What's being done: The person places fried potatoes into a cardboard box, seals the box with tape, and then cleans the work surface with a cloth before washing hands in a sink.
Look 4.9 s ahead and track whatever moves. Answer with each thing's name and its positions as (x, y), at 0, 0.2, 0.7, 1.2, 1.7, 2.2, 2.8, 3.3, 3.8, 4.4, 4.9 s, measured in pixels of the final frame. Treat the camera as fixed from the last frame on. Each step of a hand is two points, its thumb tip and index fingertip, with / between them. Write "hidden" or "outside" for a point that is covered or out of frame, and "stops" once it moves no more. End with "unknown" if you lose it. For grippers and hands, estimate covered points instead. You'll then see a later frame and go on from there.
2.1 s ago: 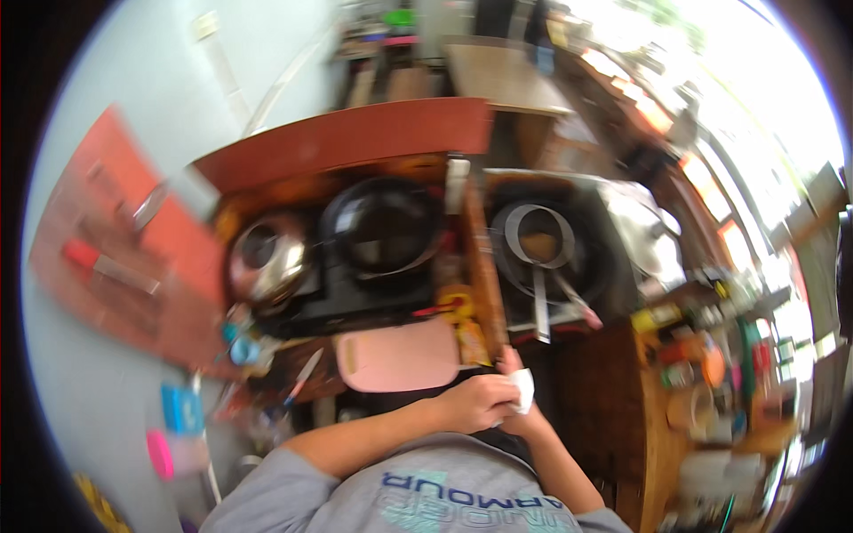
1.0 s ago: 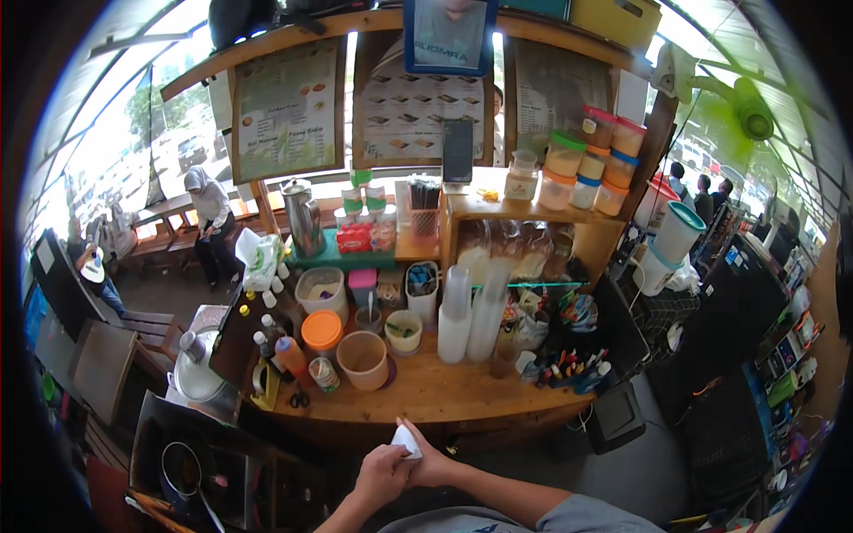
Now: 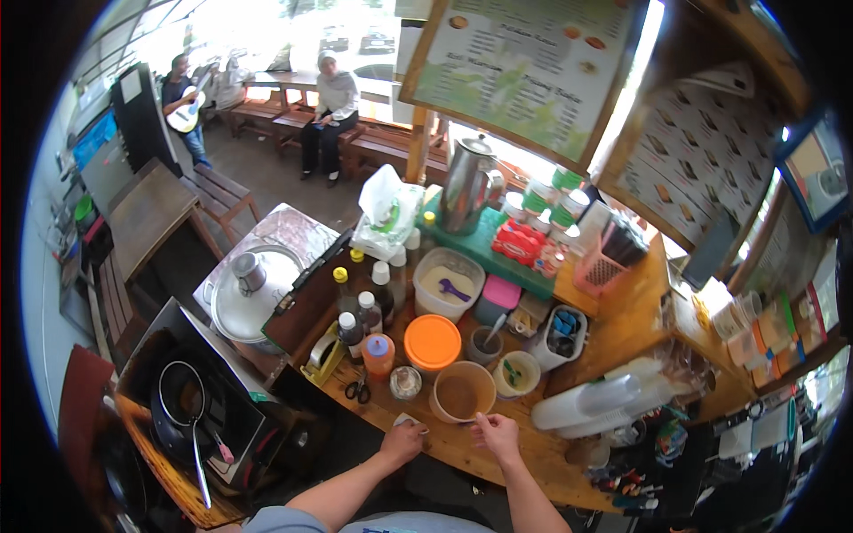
white tissue: (404, 420) (410, 418) (424, 408) (421, 410) (458, 469) (454, 461) outside outside outside outside outside
translucent round plastic tub: (462, 393) (462, 394) (503, 425) (516, 460) (522, 463) hidden hidden hidden hidden hidden hidden
round purple lid: (436, 405) (436, 405) (436, 405) (454, 399) (507, 442) (517, 444) (519, 428) (531, 428) (522, 439) (506, 438) outside
left hand: (421, 434)/(425, 429) (430, 436)/(426, 432) (440, 429)/(439, 426) (442, 427)/(442, 424) (480, 436)/(481, 443) (479, 438)/(472, 438) outside outside outside outside outside
right hand: (478, 415)/(477, 423) (479, 415)/(479, 422) (522, 450)/(521, 453) (531, 482)/(528, 484) (536, 471)/(524, 480) (519, 454)/(547, 442) (504, 443)/(539, 412) (522, 443)/(545, 413) (499, 456)/(539, 422) (490, 457)/(523, 419) (398, 472)/(413, 417)

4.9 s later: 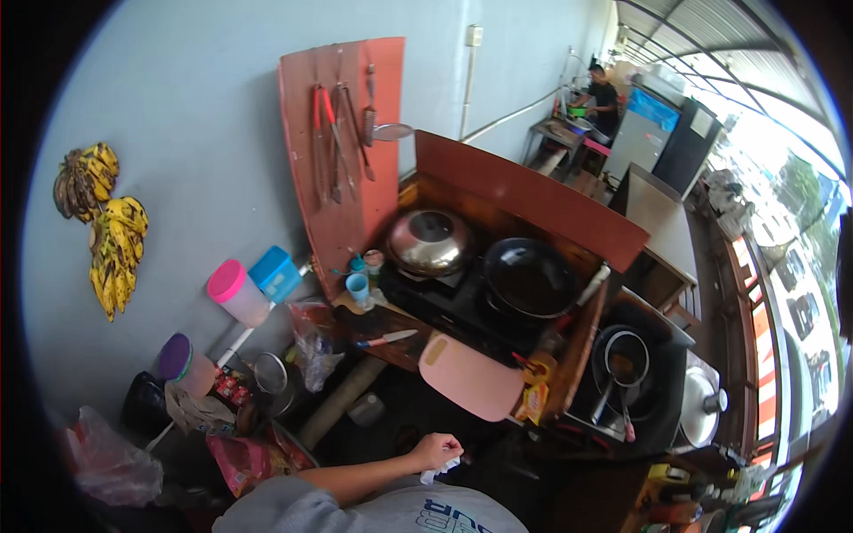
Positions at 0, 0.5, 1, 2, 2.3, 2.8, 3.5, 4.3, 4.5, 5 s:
white tissue: (441, 468) (324, 408) (319, 440) hidden hidden hidden (372, 377) (373, 450) (349, 412) (355, 445)
translucent round plastic tub: hidden (278, 352) (217, 355) (225, 333) stops
round purple lid: outside (269, 317) (208, 337) (204, 317) stops
small kitchen knife: (388, 338) (388, 338) (388, 338) (389, 338) (403, 348) (435, 379) (468, 383) stops
dark wooden cutting board: (389, 334) (389, 334) (389, 334) (389, 334) (389, 334) (389, 334) (398, 338) (449, 368) (451, 376) (397, 394)
left hand: (463, 452)/(459, 451) (318, 367)/(318, 364) (303, 419)/(306, 420) (382, 345)/(376, 344) (394, 357)/(383, 357) (433, 376)/(423, 377) (362, 344)/(369, 351) (386, 423)/(380, 425) (369, 410)/(355, 407) (401, 450)/(397, 450)
right hand: outside (288, 357)/(261, 292) (226, 369)/(196, 330) (452, 406)/(461, 407) (438, 412)/(442, 415) (452, 398)/(451, 400) (441, 413)/(438, 416) (454, 396)/(450, 390) (463, 401)/(458, 394) (408, 427)/(395, 437)

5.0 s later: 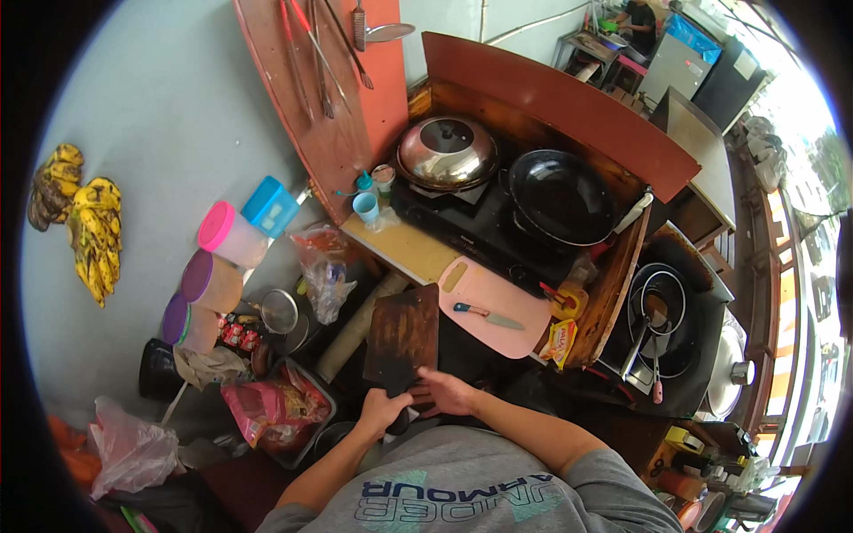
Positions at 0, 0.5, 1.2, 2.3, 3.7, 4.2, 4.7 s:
white tissue: (363, 391) (372, 423) (482, 351) (435, 270) (428, 216) (504, 232) (529, 260)
dark wooden cutting board: (404, 336) (419, 357) (470, 377) (459, 346) (494, 355) (498, 362) (506, 371)
left hand: (411, 397)/(408, 394) (364, 394)/(368, 401) (464, 353)/(468, 348) (431, 263)/(436, 257) (424, 215)/(426, 207) (492, 232)/(497, 223) (519, 262)/(528, 256)
right hand: (419, 370)/(406, 379) (418, 387)/(413, 393) (464, 399)/(461, 404) (468, 394)/(460, 400) (492, 409)/(485, 404) (493, 413)/(488, 410) (497, 421)/(490, 419)

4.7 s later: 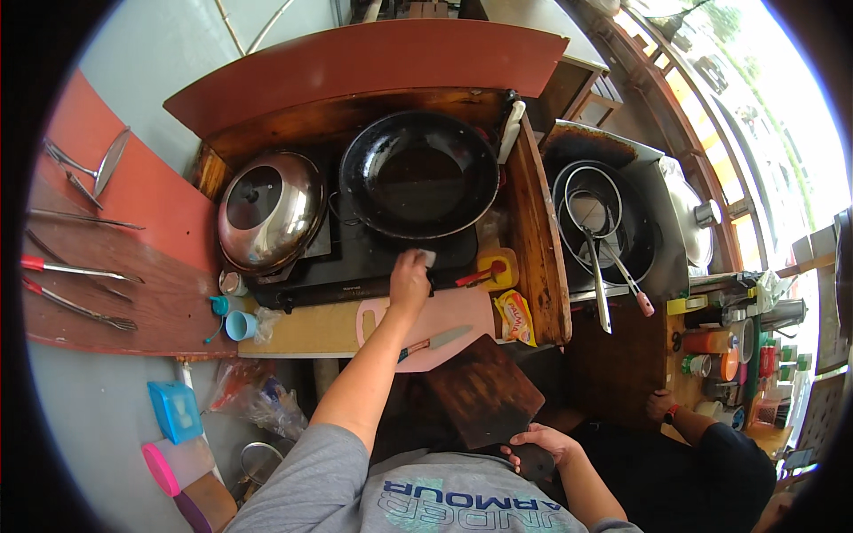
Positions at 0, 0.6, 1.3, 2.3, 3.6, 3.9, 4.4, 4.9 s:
white tissue: (425, 257) (404, 293) (385, 318) (358, 314) (357, 363) (351, 351) (340, 340) (323, 441)
dark wooden cutting board: (485, 390) (488, 394) (481, 392) (478, 390) (482, 386) (477, 385) (488, 381) (339, 366)
left hand: (418, 267)/(421, 254) (392, 302)/(403, 294) (379, 328)/(388, 323) (350, 315)/(353, 309) (347, 357)/(352, 354) (341, 347)/(342, 344) (333, 348)/(335, 344) (315, 446)/(314, 443)
right hand: (513, 442)/(505, 441) (517, 443)/(510, 443) (511, 439)/(505, 439) (510, 436)/(503, 437) (513, 431)/(504, 432) (511, 429)/(503, 429) (533, 427)/(524, 429) (326, 429)/(318, 425)

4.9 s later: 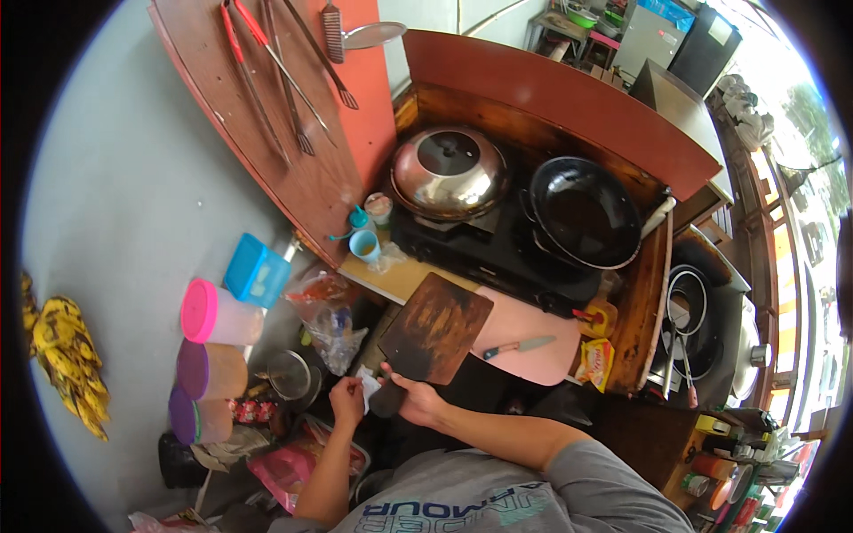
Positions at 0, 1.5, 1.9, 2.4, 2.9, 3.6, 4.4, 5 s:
white tissue: (368, 386) (347, 373) (363, 334) (402, 299) (423, 277) (454, 297) (475, 305) (479, 303)
small kitchen knife: (517, 346) (517, 346) (517, 346) (517, 346) (517, 346) (517, 344) (509, 339) (501, 334)
dark wooden cutting board: (436, 329) (402, 304) (406, 306) (410, 313) (408, 296) stops
left hand: (357, 386)/(358, 383) (339, 376)/(341, 373) (355, 330)/(355, 328) (396, 294)/(398, 288) (427, 286)/(424, 277) (455, 293)/(458, 290) (467, 308)/(474, 299) (474, 314)/(481, 312)
right hand: (394, 374)/(386, 367) (354, 314)/(348, 325) (414, 331)/(407, 334) (410, 341)/(403, 343) (423, 345)/(415, 349) (489, 353)/(490, 357) (492, 360)/(488, 360) (503, 368)/(519, 368)

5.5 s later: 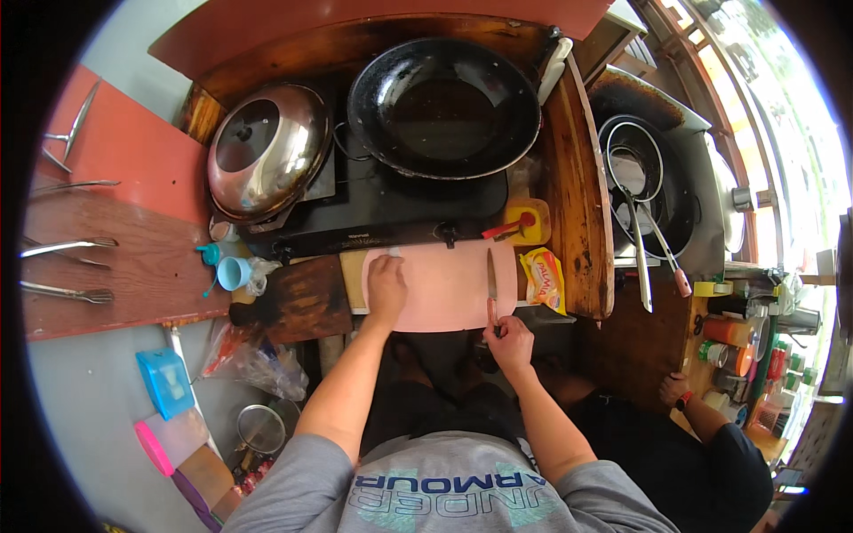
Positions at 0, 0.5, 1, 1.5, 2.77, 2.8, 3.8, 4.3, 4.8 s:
white tissue: (396, 256) (445, 265) (446, 257) (401, 278) (382, 269) (362, 267) (494, 250) (501, 277) (365, 312)
small kitchen knife: (492, 296) (505, 282) (493, 299) (522, 303) (602, 394) (604, 396) (614, 402) (608, 411) (571, 371)
pink plastic cutting board: (440, 285) (437, 312) (439, 307) (447, 310) (540, 355) (543, 355) (554, 364) (552, 365) (489, 328)
left hand: (405, 274)/(407, 268) (438, 284)/(446, 275) (444, 274)/(448, 266) (396, 302)/(397, 291) (409, 296)/(412, 289) (383, 283)/(383, 278) (488, 271)/(493, 265) (487, 296)/(494, 290) (360, 305)/(370, 291)
right hand: (491, 325)/(500, 327) (499, 310)/(504, 313) (491, 320)/(495, 323) (497, 323)/(494, 331) (577, 390)/(582, 407) (577, 392)/(583, 409) (587, 400)/(592, 417) (585, 403)/(592, 416) (532, 370)/(531, 385)

